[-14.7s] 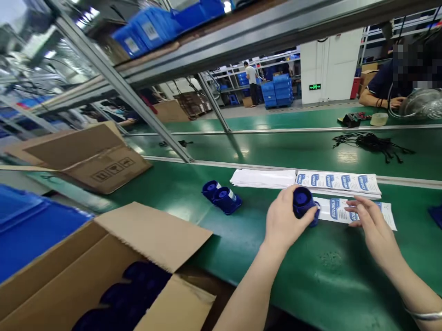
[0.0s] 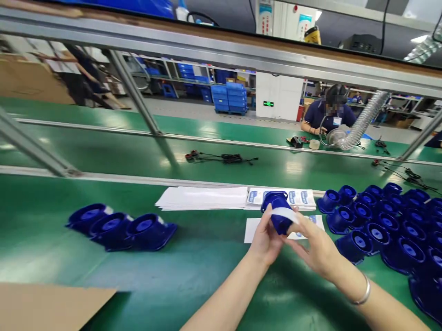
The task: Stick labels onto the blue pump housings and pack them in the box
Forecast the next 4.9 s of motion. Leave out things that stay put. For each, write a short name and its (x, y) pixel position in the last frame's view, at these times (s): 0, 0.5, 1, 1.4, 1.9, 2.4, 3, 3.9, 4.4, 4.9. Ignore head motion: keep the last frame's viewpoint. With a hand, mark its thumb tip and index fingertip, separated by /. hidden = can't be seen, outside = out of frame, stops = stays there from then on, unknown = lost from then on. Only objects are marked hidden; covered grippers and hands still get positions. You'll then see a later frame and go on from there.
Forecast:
blue pump housing: (279, 212) (271, 225) (277, 236) (280, 233) (283, 234) (284, 229) stops
blue and white product label: (286, 215) (303, 221) (304, 231) (309, 232) (311, 235) (307, 233) (301, 235) stops
left hand: (272, 205)/(286, 203) (266, 217)/(277, 218) (271, 226)/(281, 219) (283, 238)/(283, 218) (288, 253)/(283, 217) (286, 237)/(281, 211) (286, 235)/(278, 212) (287, 236)/(282, 213) (287, 235)/(282, 213) (292, 238)/(283, 215)
right hand: (295, 239)/(299, 215) (304, 217)/(307, 214) (303, 231)/(303, 221) (302, 237)/(303, 228) (306, 234)/(307, 227) (300, 235)/(305, 231) (295, 236)/(299, 235) stops

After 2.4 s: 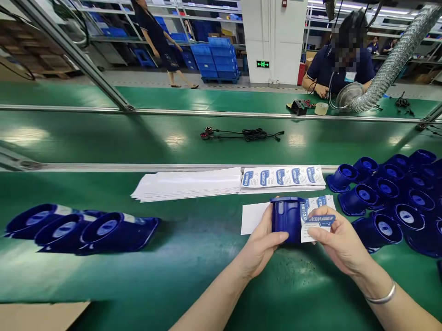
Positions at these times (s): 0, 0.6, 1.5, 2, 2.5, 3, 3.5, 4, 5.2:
blue and white product label: (318, 227) (309, 229) (308, 229) (309, 229) (309, 229) (309, 230) (309, 229) (310, 230) (314, 238)
left hand: (289, 234)/(282, 197) (289, 230)/(278, 197) (291, 231)/(283, 199) (291, 230)/(283, 198) (297, 234)/(284, 201) (297, 234)/(284, 202) (298, 234)/(284, 201) (297, 234)/(282, 201) (302, 238)/(290, 200)
right hand: (310, 232)/(315, 223) (302, 233)/(307, 228) (301, 232)/(306, 228) (301, 232)/(306, 228) (302, 232)/(307, 229) (301, 232)/(307, 228) (301, 232)/(307, 227) (301, 232)/(307, 228) (309, 229)/(312, 235)

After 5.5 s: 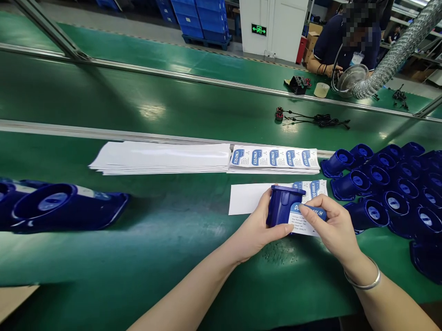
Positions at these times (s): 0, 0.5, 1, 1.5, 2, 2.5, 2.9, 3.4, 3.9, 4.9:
blue pump housing: (285, 207) (285, 208) (285, 208) (281, 206) (276, 203) (275, 199) (278, 204) (279, 206) (267, 194) (276, 212)
blue and white product label: (307, 219) (307, 219) (307, 218) (300, 212) (295, 207) (293, 205) (296, 211) (298, 213) (287, 196) (292, 220)
left hand: (295, 223)/(284, 185) (297, 223)/(285, 184) (297, 224)/(288, 186) (278, 198)/(277, 179) (275, 195)/(272, 178) (272, 193)/(271, 177) (275, 197)/(274, 179) (277, 200)/(275, 179) (268, 193)/(264, 175) (272, 204)/(279, 191)
right hand: (301, 208)/(305, 216) (301, 208)/(305, 216) (308, 203)/(306, 206) (297, 228)/(292, 202) (293, 249)/(283, 221) (298, 248)/(294, 219) (295, 229)/(301, 197) (292, 240)/(288, 208) (305, 258)/(295, 244) (291, 254)/(287, 206)

